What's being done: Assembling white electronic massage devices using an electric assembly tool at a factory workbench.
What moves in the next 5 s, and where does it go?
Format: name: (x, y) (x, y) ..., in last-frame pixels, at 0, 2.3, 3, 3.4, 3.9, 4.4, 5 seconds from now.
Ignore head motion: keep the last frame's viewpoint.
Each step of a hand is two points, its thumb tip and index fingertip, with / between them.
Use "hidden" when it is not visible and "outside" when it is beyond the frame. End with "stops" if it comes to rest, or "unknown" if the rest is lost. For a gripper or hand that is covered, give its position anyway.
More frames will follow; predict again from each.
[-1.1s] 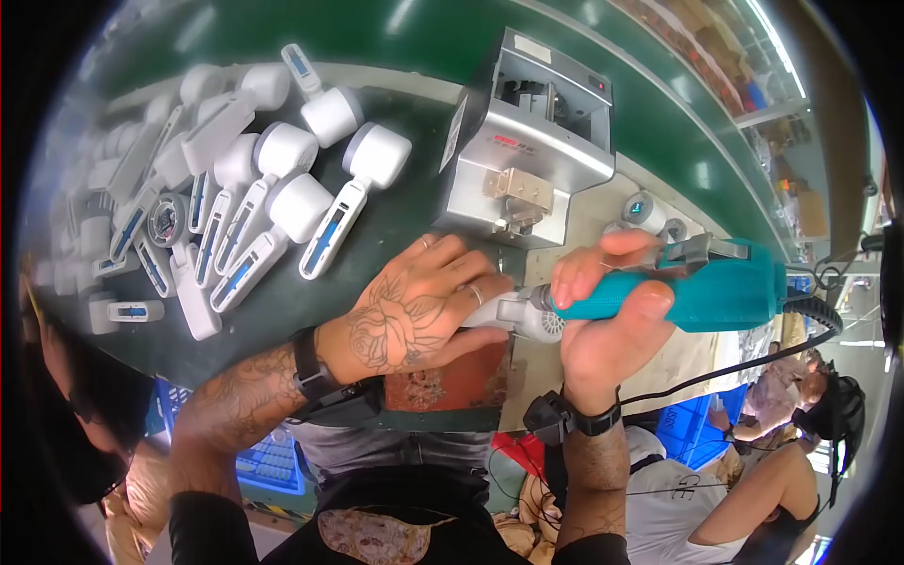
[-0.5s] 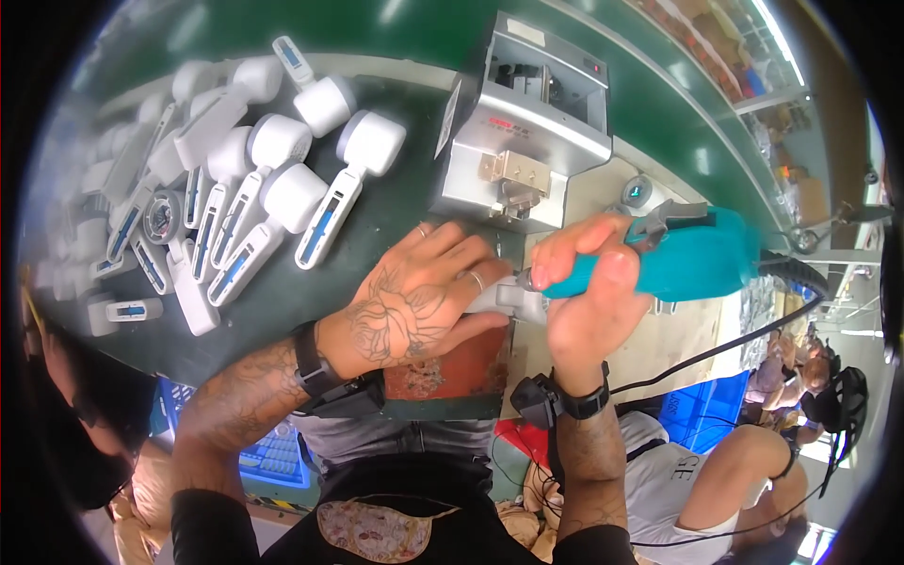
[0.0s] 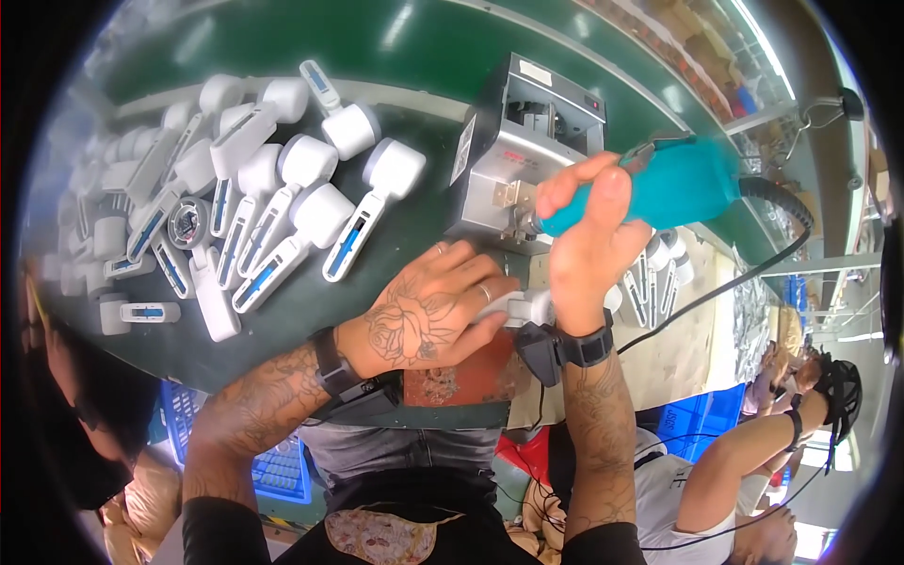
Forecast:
teal electric screwdriver: (643, 192) (657, 442) (661, 456) (653, 387) (674, 365) (658, 347) (661, 350)
white handheld massage device: (610, 302) (610, 302) (596, 305) (576, 343) (523, 333) stops
left hand: (494, 317)/(515, 284) (88, 155)/(87, 132) (587, 329)/(559, 302) (533, 350)/(550, 329) (503, 346)/(517, 315) (500, 351)/(511, 324) (507, 345)/(512, 318)
right hand: (619, 167)/(576, 162) (652, 474)/(615, 413) (640, 477)/(616, 417) (630, 394)/(612, 342) (688, 406)/(628, 306) (665, 371)/(610, 287) (646, 383)/(610, 282)

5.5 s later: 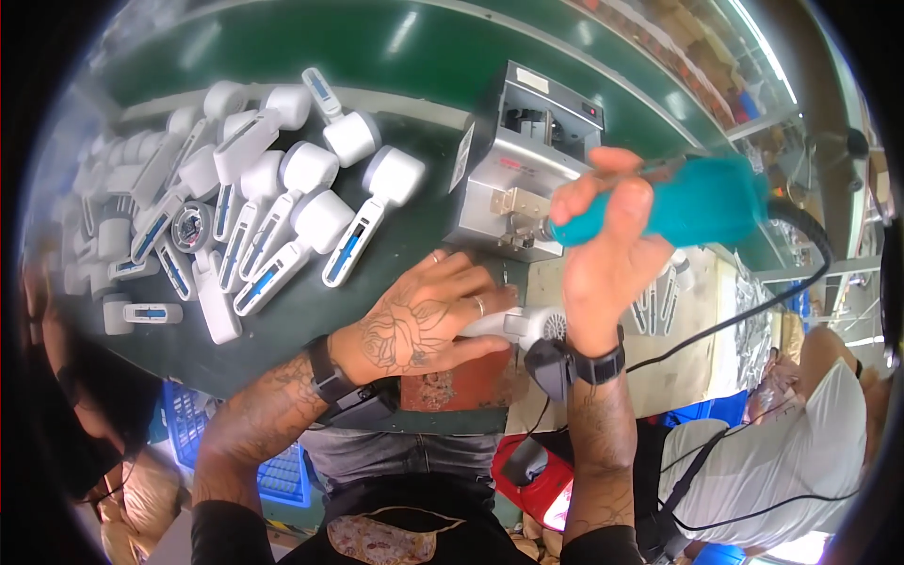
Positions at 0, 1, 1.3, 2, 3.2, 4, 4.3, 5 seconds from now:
teal electric screwdriver: (664, 209) (647, 296) (638, 285) (632, 201) (642, 355) (598, 354) (641, 377) (641, 405)
white handheld massage device: (506, 326) (506, 322) (505, 319) (501, 323) (509, 334) (526, 334) (533, 333) (87, 233)
left hand: (496, 343)/(513, 302) (495, 343)/(507, 299) (493, 340)/(506, 298) (483, 335)/(503, 299) (492, 338)/(511, 303) (493, 337)/(513, 306) (483, 347)/(514, 313) (100, 240)/(108, 225)
right hand: (642, 180)/(598, 163) (617, 288)/(584, 266) (605, 284)/(579, 273) (595, 187)/(572, 186) (607, 351)/(590, 316) (591, 386)/(559, 365) (628, 448)/(584, 373) (647, 428)/(621, 371)

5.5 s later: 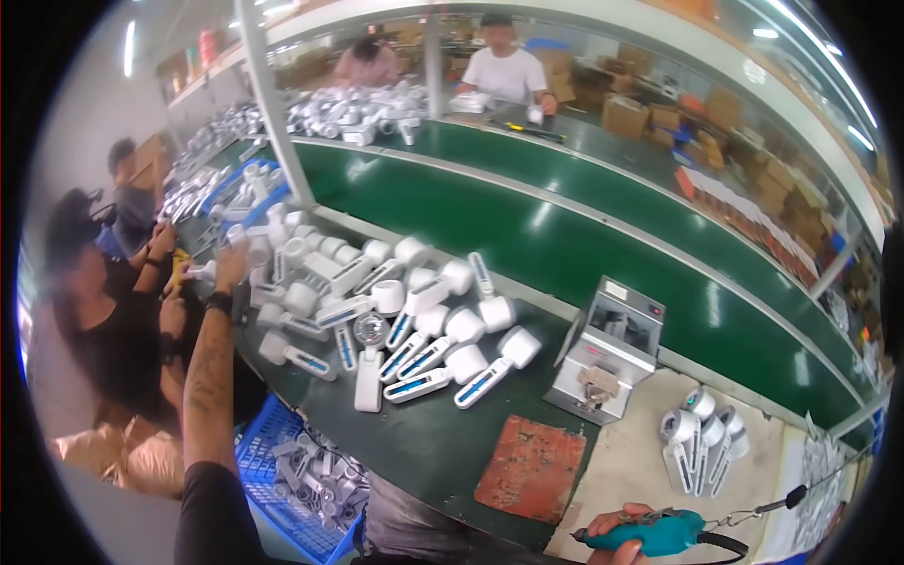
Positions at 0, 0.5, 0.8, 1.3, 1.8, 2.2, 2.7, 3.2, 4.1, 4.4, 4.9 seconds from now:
teal electric screwdriver: (646, 534) (644, 541) outside (665, 524) (658, 512) (672, 521) (662, 504) (686, 504) (668, 479) stops
white handheld massage device: (679, 449) (679, 449) (681, 449) (644, 465) (593, 470) (595, 474) (588, 482) (585, 485) (576, 481) (578, 476) (575, 483)
left hand: (249, 255)/(243, 243) (583, 428)/(603, 399) (669, 477)/(678, 449) (630, 481)/(652, 454) (577, 486)/(599, 465) (575, 489)/(600, 471) (582, 487)/(593, 469) (577, 488)/(585, 471) stops
right hand: (630, 546)/(630, 506) (626, 554)/(623, 514) outside/(630, 540) (646, 530)/(648, 499) (643, 513)/(646, 484) (673, 529)/(664, 485) (665, 512)/(652, 472) (697, 521)/(661, 479) (670, 491)/(649, 456) stops

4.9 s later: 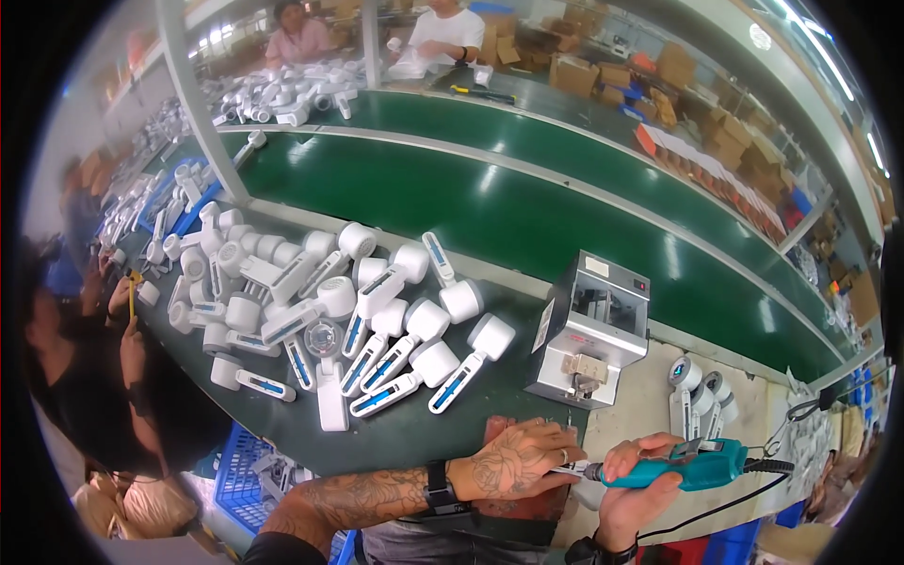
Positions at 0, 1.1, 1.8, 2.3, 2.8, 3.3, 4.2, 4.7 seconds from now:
teal electric screwdriver: (672, 466) (677, 455) (678, 457) (677, 355) (662, 375) (669, 416) (664, 358) (673, 445)
white handheld massage device: (572, 473) (570, 469) (569, 464) (573, 452) (569, 449) stops
left hand: (571, 479)/(581, 455) (564, 476)/(565, 456) (567, 473)/(577, 452) (562, 464)/(579, 437) (562, 461)/(572, 432) (563, 463)/(573, 432) (565, 460)/(572, 435) (560, 456)/(571, 433)
right hand: (680, 480)/(648, 440) (686, 472)/(642, 425) (685, 476)/(641, 425) (665, 353)/(636, 334) (635, 375)/(619, 358) (649, 421)/(630, 397) (643, 352)/(624, 343) (661, 456)/(636, 420)

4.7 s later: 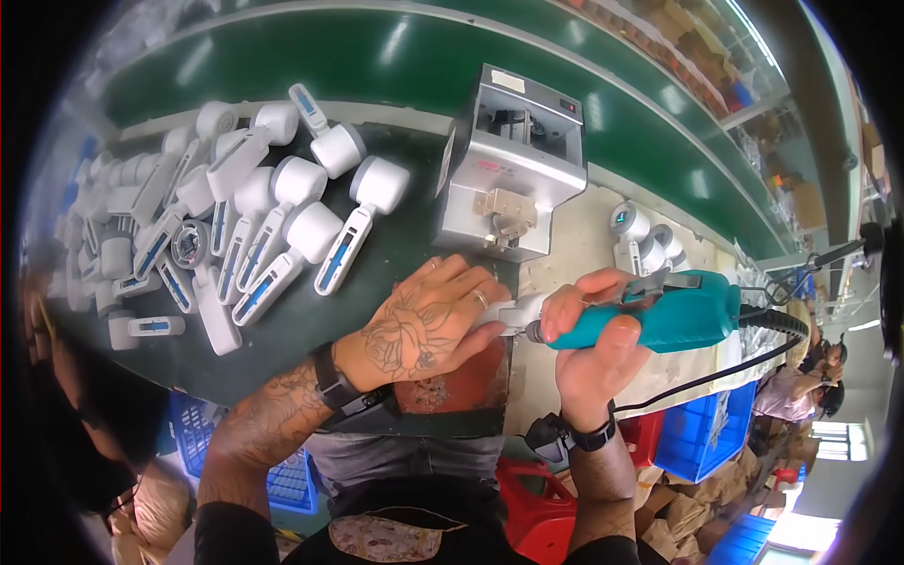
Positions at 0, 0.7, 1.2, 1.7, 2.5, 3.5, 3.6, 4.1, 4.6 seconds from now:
teal electric screwdriver: (644, 315) (624, 316) (688, 278) (656, 281) (646, 285) stops
left hand: (490, 329)/(498, 298) (497, 326)/(495, 298) (504, 330)/(498, 304) (508, 328)/(503, 303) (501, 331)/(494, 305) (504, 337)/(502, 308) stops
right hand: (635, 334)/(585, 279) (626, 320)/(591, 289) (694, 260)/(667, 246) (654, 263)/(623, 264) (638, 267)/(621, 254) (637, 269)/(627, 244) (639, 267)/(627, 241) (632, 264)/(614, 259) (632, 268)/(622, 250)

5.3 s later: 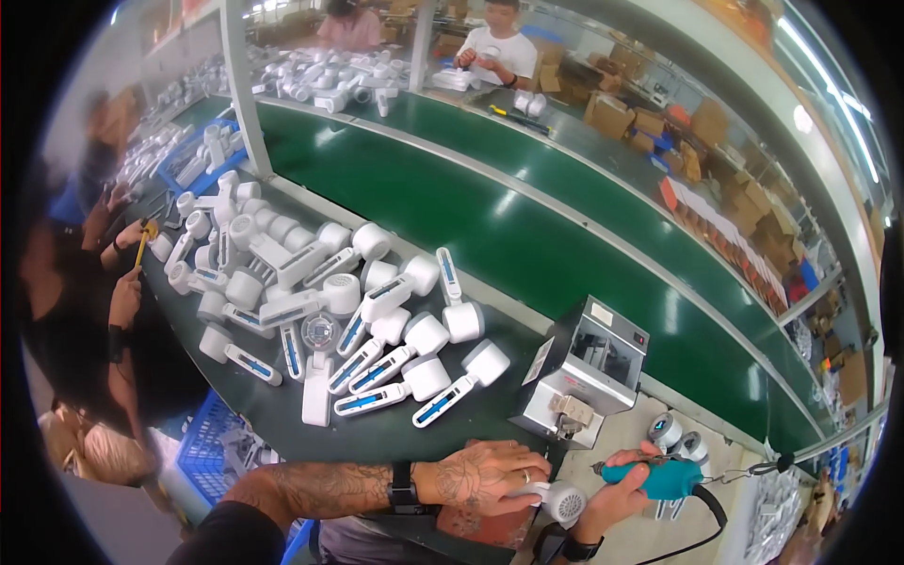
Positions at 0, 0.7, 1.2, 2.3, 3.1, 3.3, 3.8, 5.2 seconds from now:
teal electric screwdriver: (653, 476) (660, 473) (656, 475) (666, 463) (652, 472) (652, 475) (646, 473) (644, 473)
white handheld massage device: (540, 493) (538, 494) (542, 498) (215, 264) hidden hidden hidden hidden
left hand: (533, 499)/(541, 481) (705, 310)/(693, 250) (562, 509)/(566, 484) (205, 260)/(220, 266) (526, 434)/(544, 416) (520, 446)/(537, 433) (520, 444)/(536, 431) (521, 440)/(538, 413)
right hand: (646, 464)/(647, 447) (654, 459)/(654, 444) (648, 459)/(648, 443) (666, 448)/(660, 433) (644, 459)/(649, 441) (643, 462)/(647, 442) (637, 461)/(648, 440) (631, 459)/(642, 444)

